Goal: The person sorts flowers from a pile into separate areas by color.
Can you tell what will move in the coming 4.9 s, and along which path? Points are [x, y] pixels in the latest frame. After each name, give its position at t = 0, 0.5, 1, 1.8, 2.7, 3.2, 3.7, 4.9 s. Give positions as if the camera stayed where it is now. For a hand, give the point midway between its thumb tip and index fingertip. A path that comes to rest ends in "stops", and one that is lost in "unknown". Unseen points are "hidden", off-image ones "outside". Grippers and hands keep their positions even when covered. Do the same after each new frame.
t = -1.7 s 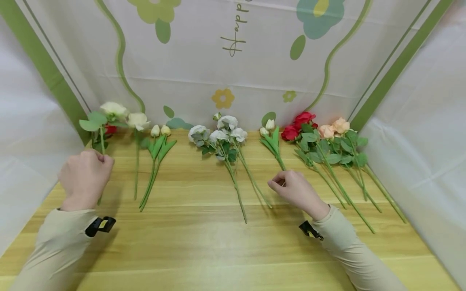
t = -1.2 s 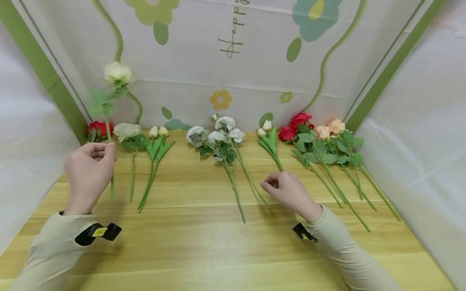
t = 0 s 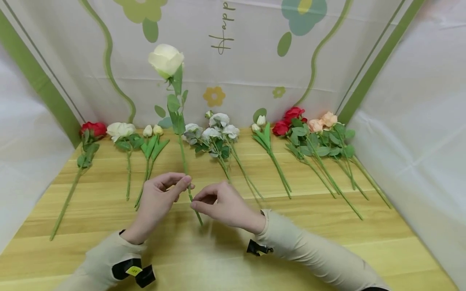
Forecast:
long-stemmed white rose: [178, 129] [175, 127] [182, 144] [185, 156] [183, 160] stops
white tulip: [148, 162] [148, 162] [148, 162] [148, 162] [148, 162] [152, 161] [137, 153] [225, 161]
left hand: [188, 179] [184, 168] [148, 160] [140, 169] unknown
right hand: [191, 207] [197, 195] [205, 193] [205, 197] [229, 186] [232, 184] [231, 185] [218, 176]

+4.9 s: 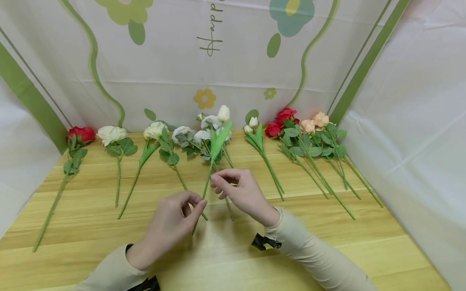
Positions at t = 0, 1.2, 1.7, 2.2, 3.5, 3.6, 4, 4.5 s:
white tulip: [213, 164] [272, 146] [272, 152] [266, 156] stops
cream tulip: [140, 167] [140, 167] [140, 167] [140, 167] [140, 167] [142, 167] [139, 168] [166, 167]
left hand: [202, 206] [193, 208] [193, 211] [191, 212] [129, 198] stops
right hand: [208, 180] [278, 154] [278, 158] [269, 167] [261, 170] [260, 171] [257, 173] [252, 177]

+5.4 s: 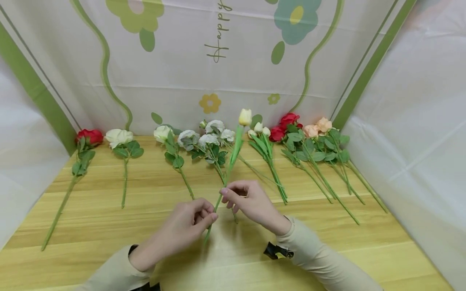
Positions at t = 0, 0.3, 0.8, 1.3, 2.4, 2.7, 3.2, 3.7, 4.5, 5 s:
cream tulip: [232, 166] [243, 161] [278, 148] [273, 160] stops
short-stemmed white rose: [126, 163] [126, 163] [126, 163] [126, 163] [126, 163] [126, 163] [129, 162] [146, 155] [181, 139] [217, 157]
left hand: [216, 219] [217, 219] [211, 217] [208, 219] [124, 192] [124, 196] [120, 198] unknown
right hand: [220, 196] [238, 185] [286, 161] [281, 170] [281, 174] [277, 175] [276, 174] [271, 178] [231, 195] [213, 198]

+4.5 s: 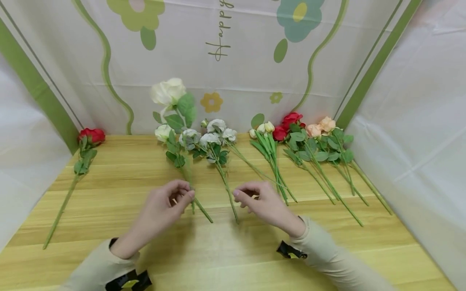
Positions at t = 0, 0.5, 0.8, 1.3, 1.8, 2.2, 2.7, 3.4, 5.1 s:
short-stemmed white rose: [181, 139] [217, 157] [218, 155] [199, 147] [180, 165] [178, 167] stops
left hand: [192, 196] [212, 219] [211, 217] [164, 209] [150, 217] [146, 219] [143, 217] [137, 208] unknown
right hand: [232, 196] [214, 198] [211, 193] [206, 177] [193, 181] [187, 183] [196, 186] [261, 180] [269, 178]

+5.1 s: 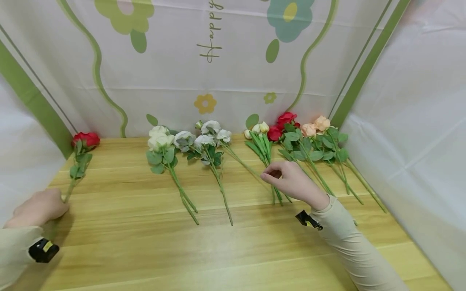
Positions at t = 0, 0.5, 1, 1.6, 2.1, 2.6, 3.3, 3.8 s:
red rose: hidden hidden hidden [94, 163] [125, 157] [165, 154] [247, 161] [307, 139]
right hand: [261, 179] [261, 179] [260, 180] [259, 181] [259, 182] [249, 184] [241, 182] [306, 151]

